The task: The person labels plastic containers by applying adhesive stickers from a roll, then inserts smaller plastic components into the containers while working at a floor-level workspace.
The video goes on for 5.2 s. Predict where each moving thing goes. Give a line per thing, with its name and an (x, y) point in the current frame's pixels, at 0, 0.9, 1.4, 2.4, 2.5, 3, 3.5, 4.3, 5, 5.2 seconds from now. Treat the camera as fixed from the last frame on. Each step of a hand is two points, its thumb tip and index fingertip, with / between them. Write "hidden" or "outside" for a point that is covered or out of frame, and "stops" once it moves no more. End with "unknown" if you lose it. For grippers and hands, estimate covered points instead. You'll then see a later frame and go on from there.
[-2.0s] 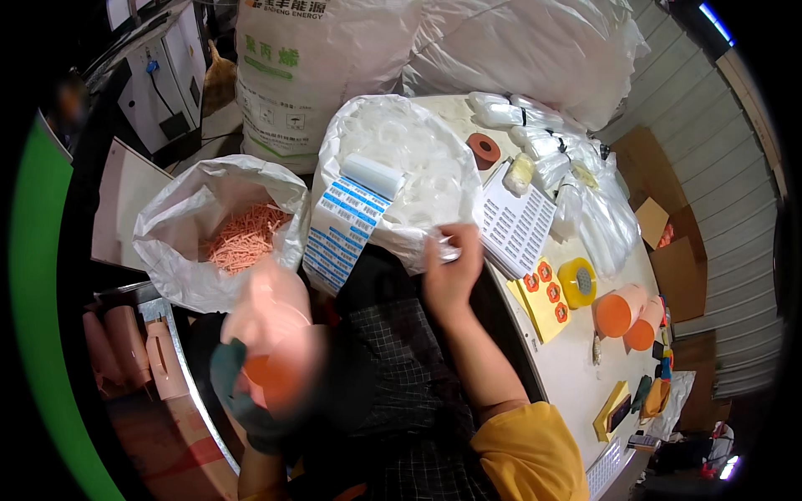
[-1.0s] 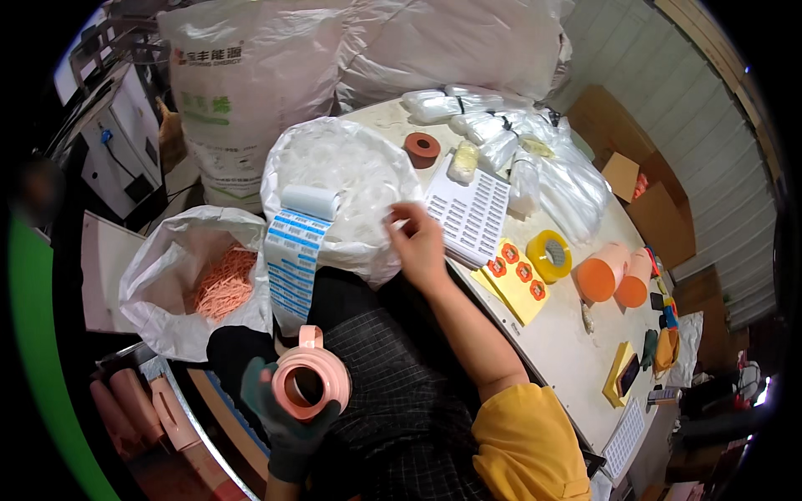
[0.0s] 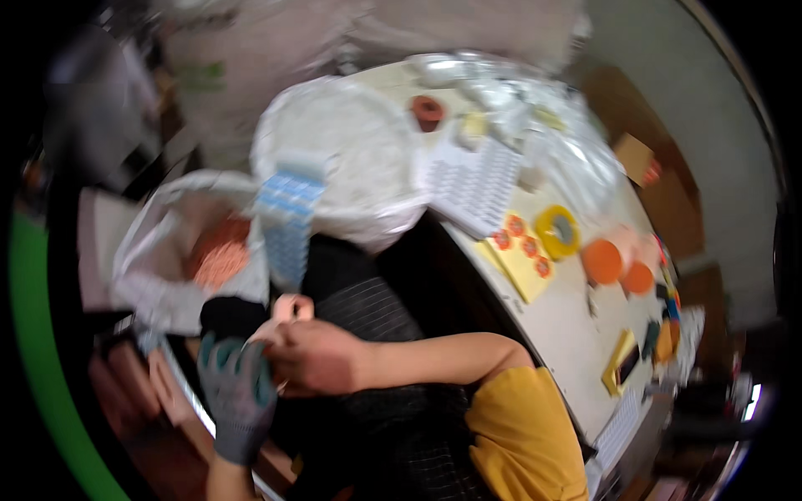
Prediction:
pink plastic thermos shell with handle: (278, 336) (311, 374) (311, 374) (305, 354) (302, 358) (333, 342) (316, 330) stops
small knife with wrapped handle: (591, 302) (591, 302) (591, 302) (591, 302) (591, 302) (591, 302) (591, 302) (528, 227) (450, 258) (423, 269)
left hand: (266, 368)/(260, 347) (285, 286)/(278, 269) (277, 265)/(275, 256) (254, 352)/(253, 348) (256, 354)/(254, 353) (275, 372)/(274, 356) (305, 335)/(257, 294) (436, 279)/(443, 238) (459, 260)/(464, 216) (451, 272)/(458, 232)
right hand: (288, 389)/(286, 369) (301, 230)/(301, 219) (327, 250)/(328, 236) (364, 404)/(343, 333) (361, 407)/(339, 339) (374, 330)/(351, 273) (373, 255)/(372, 244) (527, 235)/(530, 219) (479, 184)/(480, 171) (461, 182)/(458, 166)

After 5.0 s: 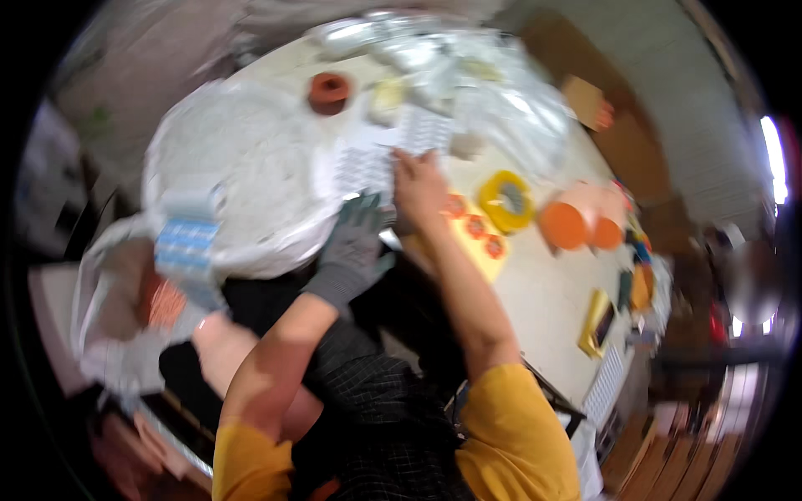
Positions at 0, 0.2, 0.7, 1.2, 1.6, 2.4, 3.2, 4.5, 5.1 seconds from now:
pink plastic thermos shell with handle: (238, 357) (238, 357) (256, 374) (260, 388) (259, 386) (255, 410) (218, 352) (242, 389) (251, 412)
small knife with wrapped handle: (367, 268) (339, 290) (273, 343) (274, 373) (274, 367) (327, 378) (454, 223) hidden (304, 427)
small black-lettered logo sticker: hidden hidden (263, 343) (255, 382) (254, 377) hidden hidden hidden hidden
orange flower-shaped sticker: hidden hidden hidden hidden hidden hidden (430, 227) (247, 386) (232, 416)
left hand: (386, 256)/(380, 204) (378, 274)/(375, 227) (264, 400)/(242, 388) (278, 415)/(276, 417) (278, 412)/(269, 411) (171, 369)/(178, 379) (425, 226)/(428, 198) (312, 425)/(250, 418) (277, 455)/(225, 431)
right hand: (387, 163)/(387, 147) (358, 175)/(352, 154) (292, 355)/(273, 341) (280, 378)/(254, 377) (284, 364)/(259, 360) (319, 380)/(307, 364) (452, 221)/(460, 222) (240, 375)/(252, 349) (308, 441)/(279, 416)

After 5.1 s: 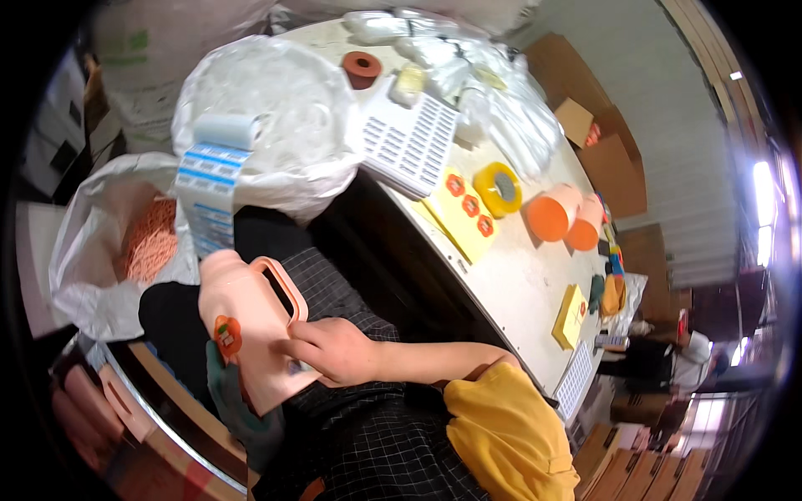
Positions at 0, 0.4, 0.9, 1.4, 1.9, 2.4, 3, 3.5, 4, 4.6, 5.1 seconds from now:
pink plastic thermos shell with handle: (254, 328) (548, 150) (567, 164) stops
pink plastic thermos shell with handle: (125, 403) (125, 403) (133, 400) (81, 363) (241, 371) (229, 338) (130, 326) (257, 337) (239, 318) (236, 316) (245, 340)
small knife with wrapped handle: (298, 364) hidden hidden hidden hidden (515, 253) stops
orange flower-shaped sticker: (227, 334) hidden hidden hidden hidden hidden hidden hidden (594, 178) stops
left hand: (273, 384)/(218, 347) (288, 372)/(247, 345) (151, 419)/(156, 417) (113, 416)/(109, 407) (220, 334)/(197, 305) (273, 345)/(258, 342) (186, 350)/(115, 360) (299, 362)/(241, 332) (267, 353)/(241, 339) (236, 352)/(219, 335) (237, 348)/(226, 339)
right hand: (300, 381)/(278, 344) (541, 189)/(560, 179) (508, 209)/(533, 203) (232, 354)/(208, 275) (256, 382)/(233, 313) (251, 357)/(223, 308) (208, 297)/(178, 262) (297, 146)/(291, 133) (260, 366)/(254, 350) (258, 371)/(250, 351) (266, 376)/(259, 354)

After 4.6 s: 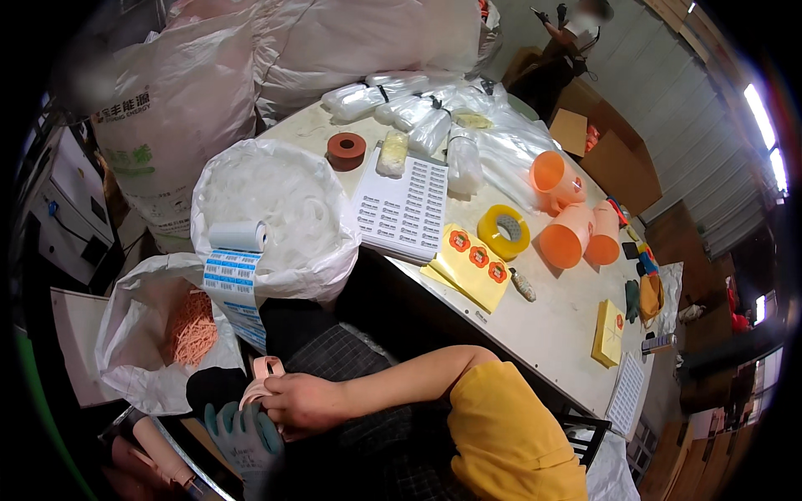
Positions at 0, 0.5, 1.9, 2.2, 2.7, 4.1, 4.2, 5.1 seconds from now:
pink plastic thermos shell with handle: (263, 391) (278, 409) (323, 413) (285, 400) (283, 410) (282, 393) stops
small knife with wrapped handle: (523, 284) (523, 284) (523, 284) (523, 284) (523, 284) (525, 277) (482, 257) hidden
blue and white barcode sticker: hidden hidden (315, 395) (225, 414) (226, 433) hidden hidden hidden
left hand: (266, 420)/(251, 407) (268, 417)/(257, 410) (308, 409)/(297, 404) (223, 425)/(218, 420) (223, 442)/(221, 437) (363, 351)/(351, 311) (389, 323)/(378, 278) (380, 297)/(370, 252)
right hand: (287, 435)/(279, 419) (293, 439)/(285, 420) (361, 425)/(351, 396) (344, 441)/(309, 388) (347, 442)/(302, 416) (513, 281)/(519, 277) (477, 263)/(483, 253) (379, 211)/(376, 191)

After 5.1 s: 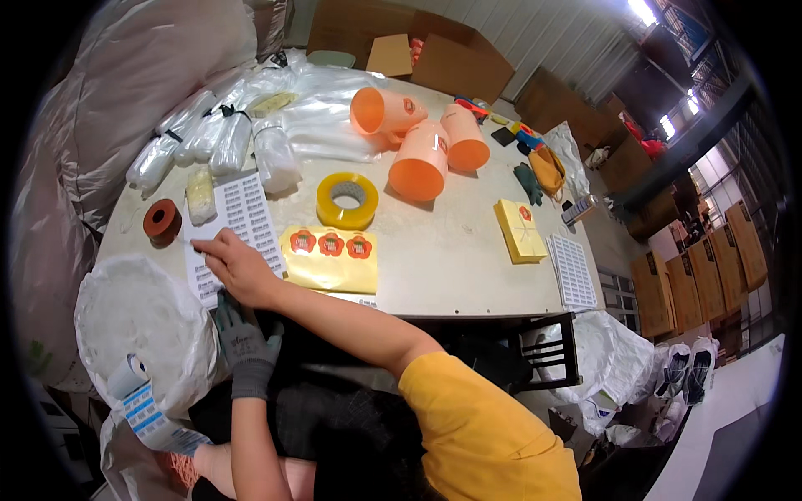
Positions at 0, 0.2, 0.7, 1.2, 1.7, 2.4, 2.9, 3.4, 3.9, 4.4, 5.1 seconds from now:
pink plastic thermos shell with handle: (251, 476) (251, 476) (255, 472) (266, 472) (271, 467) (267, 471) (283, 486) (247, 467) (247, 467) (247, 467) (245, 492)
small knife with wrapped handle: hidden hidden (241, 452) (247, 466) (249, 471) (247, 464) (287, 416) (364, 266) (370, 246) (276, 373) (258, 492)
blue and white barcode sticker: hidden hidden hidden hidden hidden hidden (341, 468) (329, 468) (314, 467) (294, 465) hidden
small black-lettered logo sticker: hidden hidden (246, 448) (256, 469) (262, 473) (245, 482) hidden hidden hidden hidden hidden
orange flower-shaped sticker: (358, 247) (358, 247) (358, 247) (358, 247) (358, 247) (358, 247) (358, 247) (358, 247) (364, 237) (262, 341) (251, 494)
left hand: (277, 329)/(241, 295) (290, 363)/(261, 331) (290, 485)/(268, 486) (301, 483)/(294, 487) (305, 480)/(297, 486) (281, 497)/(256, 498) (209, 481)/(207, 473) (357, 330)/(337, 290) (371, 305)/(355, 267) (368, 424)/(350, 416) (254, 485)/(258, 487)
right hand: (215, 262)/(203, 244) (231, 323)/(212, 302) (277, 440)/(247, 441) (278, 450)/(250, 467) (281, 453)/(254, 471) (273, 463)/(241, 458) (297, 417)/(281, 398) (370, 269)/(373, 259) (380, 254)/(377, 241) (309, 358)/(286, 340) (293, 480)/(252, 462)

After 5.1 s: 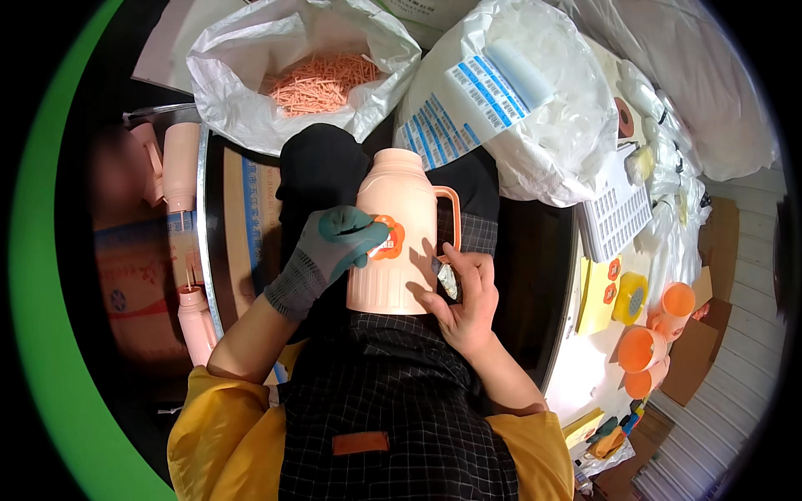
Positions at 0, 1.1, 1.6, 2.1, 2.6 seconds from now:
pink plastic thermos shell with handle: (396, 233) (699, 251) stops
pink plastic thermos shell with handle: (197, 326) hidden (201, 316) (160, 286) (430, 236)
small knife with wrapped handle: (446, 278) hidden hidden hidden (621, 414)
left hand: (382, 231)/(374, 232) (322, 219)/(314, 207) (205, 319)/(199, 348) (200, 282)/(189, 278) (270, 230)/(250, 196)
right hand: (413, 289)/(443, 245) (625, 283)/(638, 286) (608, 325)/(626, 337) (419, 178)/(439, 130) (484, 204)/(519, 159)

